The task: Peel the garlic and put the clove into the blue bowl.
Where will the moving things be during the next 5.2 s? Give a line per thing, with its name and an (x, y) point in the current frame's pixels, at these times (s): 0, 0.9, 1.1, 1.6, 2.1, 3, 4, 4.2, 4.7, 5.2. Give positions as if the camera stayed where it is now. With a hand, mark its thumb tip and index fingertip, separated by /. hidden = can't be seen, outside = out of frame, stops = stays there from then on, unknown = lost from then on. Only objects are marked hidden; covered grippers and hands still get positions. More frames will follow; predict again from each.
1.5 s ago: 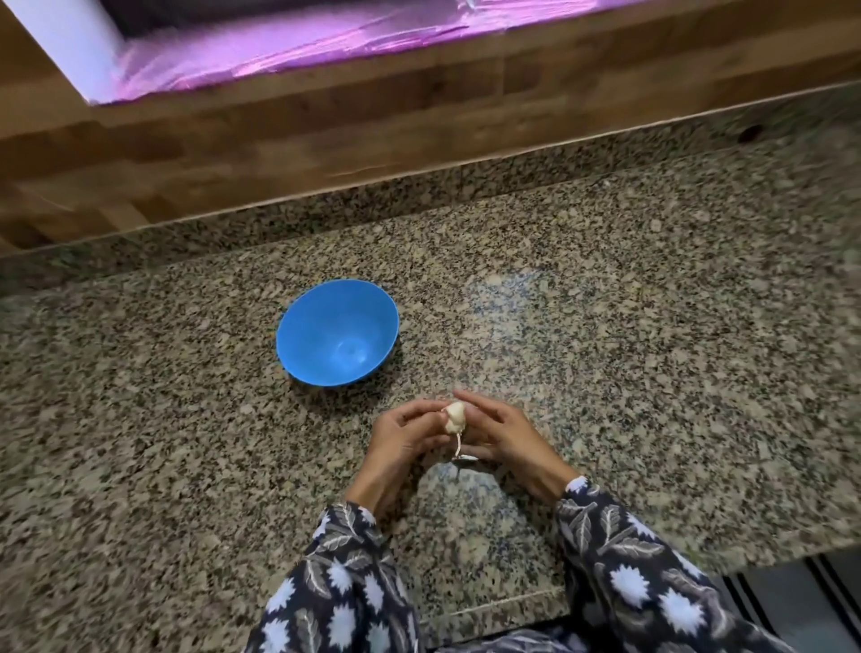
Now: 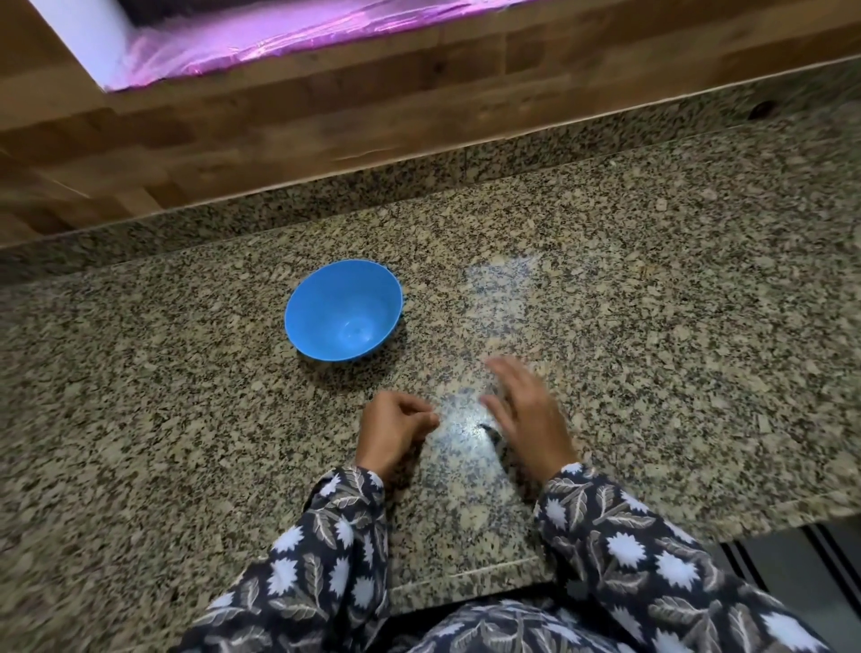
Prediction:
garlic clove: hidden hidden (434, 433) (509, 526) (499, 507) hidden (438, 407) (446, 433) (446, 434) (436, 429)
left hand: (440, 417)/(435, 411) (433, 421)/(431, 421) (425, 438)/(430, 428) (487, 495)/(492, 482) (503, 504)/(508, 495) (425, 423)/(430, 407) (431, 418)/(440, 416) (430, 443)/(435, 423) (445, 440)/(447, 432) (431, 437)/(436, 424)
right hand: (479, 393)/(482, 355) (438, 419)/(445, 370) (439, 426)/(431, 400) (491, 409)/(481, 401) (514, 436)/(506, 423) (431, 420)/(422, 427) (443, 406)/(437, 405) (454, 428)/(449, 438) (449, 436)/(447, 438) (451, 434)/(449, 439)

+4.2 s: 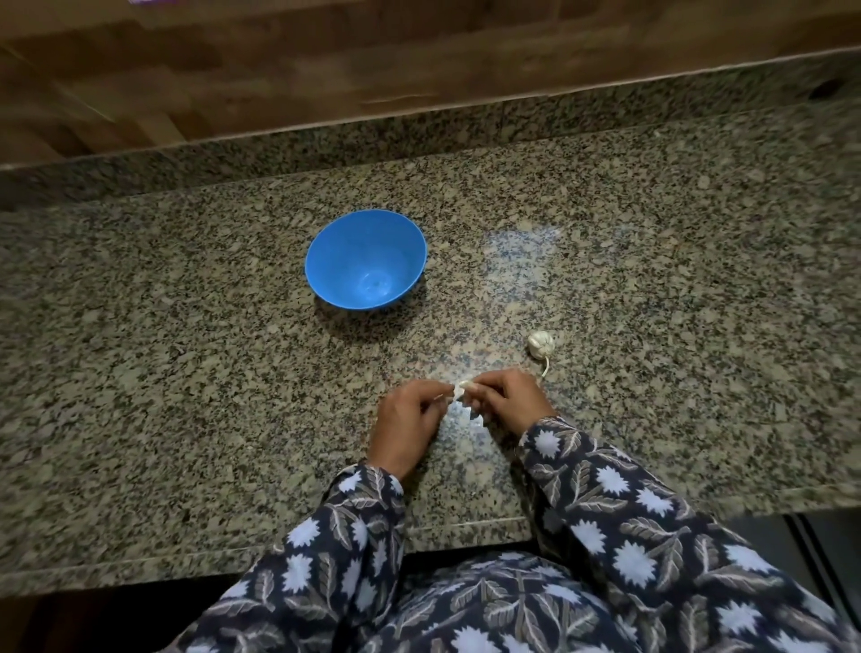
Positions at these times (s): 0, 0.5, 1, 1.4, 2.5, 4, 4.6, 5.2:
left hand: (443, 399)/(448, 381) (458, 397)/(461, 390) (444, 393)/(450, 382) (456, 394)/(454, 383) (452, 383)/(452, 365) (451, 399)/(451, 388) (454, 394)/(450, 387) (442, 390)/(447, 376)
right hand: (468, 387)/(461, 397) (462, 394)/(459, 397) (465, 392)/(462, 397) (457, 393)/(448, 380) (458, 385)/(448, 396) (474, 381)/(467, 395) (460, 395)/(459, 390) (463, 394)/(458, 383)

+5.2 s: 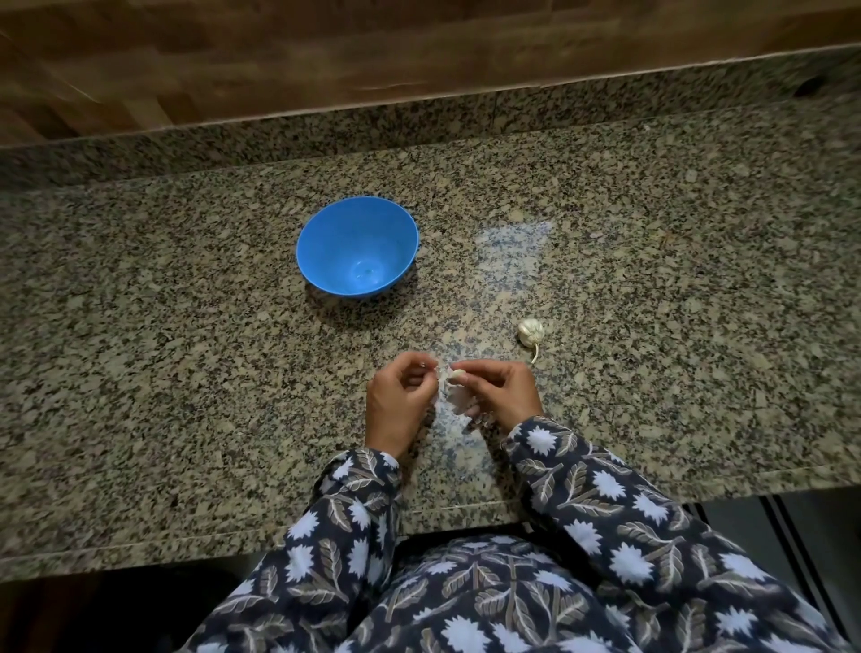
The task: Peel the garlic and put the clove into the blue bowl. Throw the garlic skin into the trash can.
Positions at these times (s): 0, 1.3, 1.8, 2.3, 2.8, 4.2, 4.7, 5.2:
garlic clove: (457, 374) (445, 385) (398, 382) (353, 380) (353, 380) hidden hidden hidden
left hand: (433, 376)/(438, 362) (445, 392)/(437, 361) (381, 383)/(373, 354) (517, 408)/(516, 371) (373, 474)/(397, 443) outside outside outside
right hand: (454, 380)/(449, 369) (451, 387)/(446, 381) (506, 375)/(502, 374) (540, 394)/(532, 392) (452, 403)/(452, 402) outside outside outside

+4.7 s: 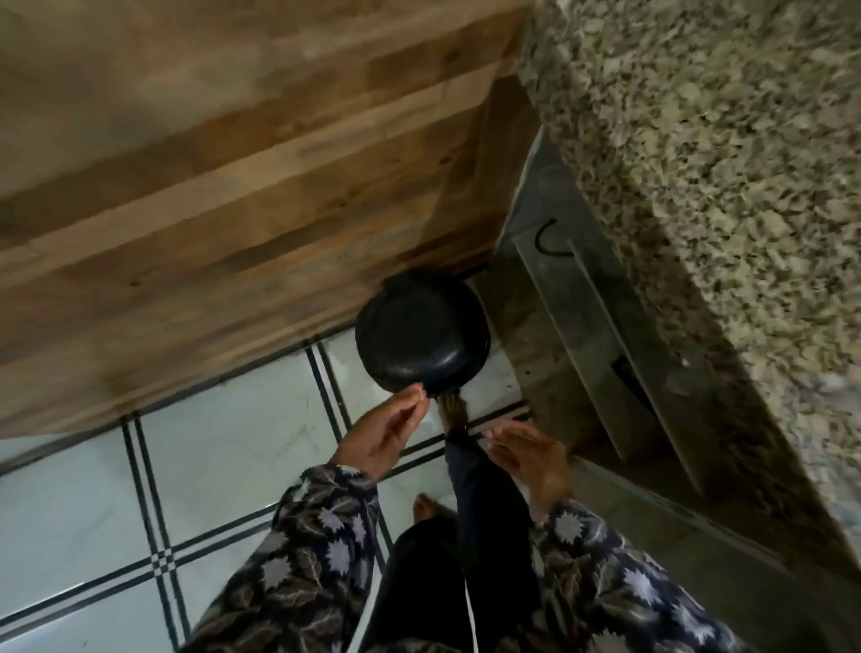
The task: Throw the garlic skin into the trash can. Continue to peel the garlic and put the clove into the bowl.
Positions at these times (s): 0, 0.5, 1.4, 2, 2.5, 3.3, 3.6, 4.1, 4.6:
left hand: (420, 400)/(426, 391) (406, 364)/(407, 352) (422, 355)/(416, 351) (436, 359)/(442, 354) outside outside outside outside outside
right hand: (497, 436)/(494, 429) (449, 359)/(442, 359) (442, 352)/(427, 356) (481, 351)/(466, 349) outside outside outside outside outside

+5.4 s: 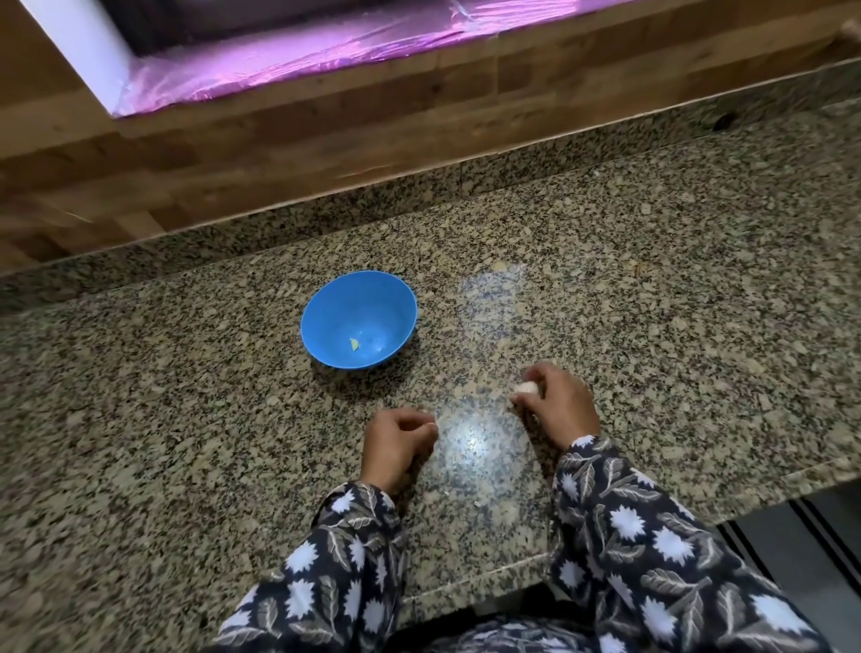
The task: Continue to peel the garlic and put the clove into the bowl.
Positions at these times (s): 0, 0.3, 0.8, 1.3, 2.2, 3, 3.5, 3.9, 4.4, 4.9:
left hand: (436, 426)/(436, 420) (432, 440)/(431, 437) (428, 433)/(423, 427) (440, 443)/(437, 431) (429, 433)/(434, 458) (443, 451)/(444, 425) (430, 442)/(426, 420) (434, 446)/(430, 420) (443, 439)/(439, 429) (442, 445)/(443, 434)
right hand: (512, 394)/(523, 374) (441, 439)/(440, 392) (436, 469)/(441, 403) (435, 438)/(427, 430) (437, 436)/(439, 440) (446, 448)/(440, 455) (458, 442)/(461, 446) (459, 438)/(459, 427) (447, 436)/(445, 432) (457, 442)/(445, 449)

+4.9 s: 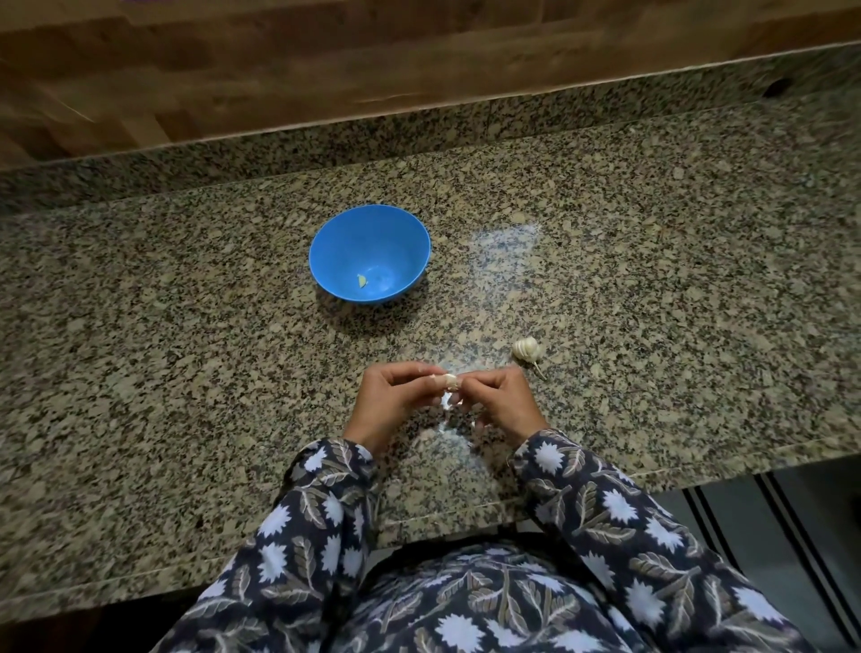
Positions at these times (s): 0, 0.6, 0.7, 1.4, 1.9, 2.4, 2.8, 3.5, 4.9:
garlic clove: (451, 382) (449, 382) (453, 382) (451, 380) (454, 382) (457, 386) (455, 389) (448, 391) (446, 401)
left hand: (444, 384)/(445, 375) (447, 389)/(446, 380) (450, 392)/(450, 382) (447, 389)/(445, 382) (454, 393)/(451, 385) (456, 395)/(452, 386) (449, 396)/(450, 393) stops
right hand: (458, 383)/(446, 388) (449, 383)/(449, 381) (452, 382)/(452, 381) (459, 381)/(453, 376) (455, 387)/(455, 381) (462, 383)/(462, 382) (469, 383)/(468, 380) (451, 393)/(452, 384) (446, 402)/(437, 386)

